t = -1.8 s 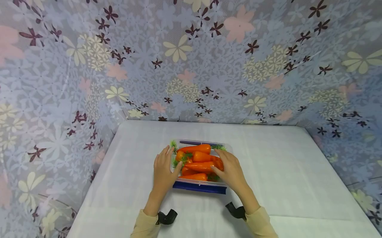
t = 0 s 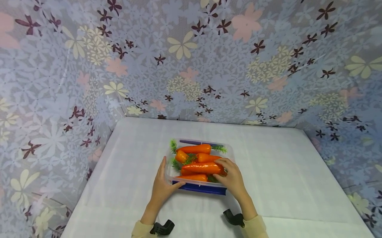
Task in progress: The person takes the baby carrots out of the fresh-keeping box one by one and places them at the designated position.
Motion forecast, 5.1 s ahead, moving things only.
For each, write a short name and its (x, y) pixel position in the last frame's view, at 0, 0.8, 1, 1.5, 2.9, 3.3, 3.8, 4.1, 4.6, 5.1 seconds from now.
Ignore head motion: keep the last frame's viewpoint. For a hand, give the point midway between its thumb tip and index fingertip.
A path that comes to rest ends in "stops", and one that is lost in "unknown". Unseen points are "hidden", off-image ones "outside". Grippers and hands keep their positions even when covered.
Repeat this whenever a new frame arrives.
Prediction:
orange carrot with green leaves: (204, 169) (208, 159) (213, 157) (225, 155) (249, 156) (251, 157) (247, 161) (244, 163) (242, 166) (241, 168)
right hand: (218, 168) (222, 162) (227, 161) (239, 159) (260, 163) (261, 164) (257, 167) (254, 168) (251, 170) (250, 171)

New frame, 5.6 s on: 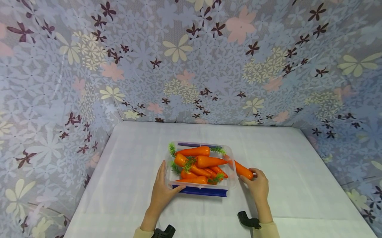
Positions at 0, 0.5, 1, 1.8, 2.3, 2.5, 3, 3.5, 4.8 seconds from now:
orange carrot with green leaves: (210, 162) (210, 162) (210, 162) (210, 162) (206, 161) (206, 161) (205, 162) (205, 162) (226, 153)
right hand: (249, 172) (252, 167) (245, 162) (208, 157) (204, 160) (204, 160) (204, 161) (204, 161) (232, 152)

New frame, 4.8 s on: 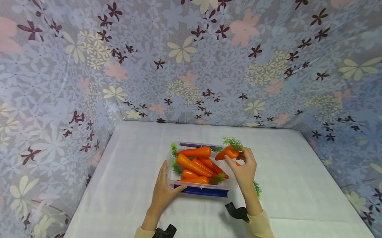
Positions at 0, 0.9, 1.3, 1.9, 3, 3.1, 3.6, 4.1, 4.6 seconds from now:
orange carrot with green leaves: (228, 153) (251, 152) (255, 155) (253, 157) (250, 163) stops
right hand: (234, 152) (264, 153) (266, 156) (264, 160) (263, 168) (264, 168) (264, 169) (265, 165) (257, 159)

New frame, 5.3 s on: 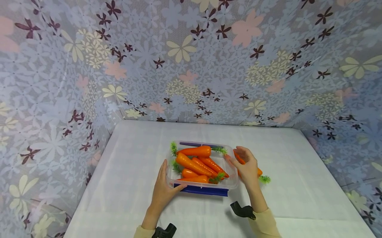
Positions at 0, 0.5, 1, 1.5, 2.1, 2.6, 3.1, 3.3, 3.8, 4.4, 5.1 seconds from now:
slender orange carrot with green leaves: (193, 166) (193, 166) (193, 166) (193, 166) (193, 166) (194, 165) (196, 162) (197, 162) (204, 157) (216, 151) (234, 148)
right hand: (237, 152) (219, 154) (207, 161) (206, 167) (206, 168) (206, 167) (208, 163) (210, 163) (219, 161) (231, 157) (249, 156)

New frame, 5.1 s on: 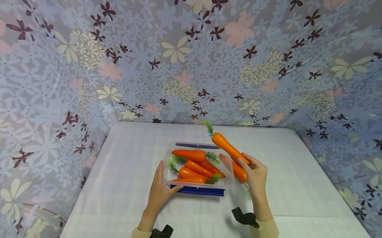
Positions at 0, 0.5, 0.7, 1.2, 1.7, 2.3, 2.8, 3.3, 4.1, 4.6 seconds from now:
slender orange carrot with green leaves: (229, 147) (238, 148) (242, 149) (250, 150) (253, 153) (257, 156) (257, 158) (254, 160) (252, 163) (252, 164)
right hand: (244, 155) (253, 156) (256, 156) (263, 158) (266, 160) (268, 162) (268, 164) (266, 166) (264, 170) (263, 171)

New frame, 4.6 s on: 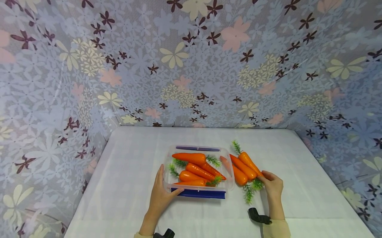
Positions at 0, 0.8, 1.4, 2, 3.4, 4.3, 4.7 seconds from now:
right hand: (264, 173) (264, 166) (249, 159) (233, 154) (213, 156) (210, 159) (210, 159)

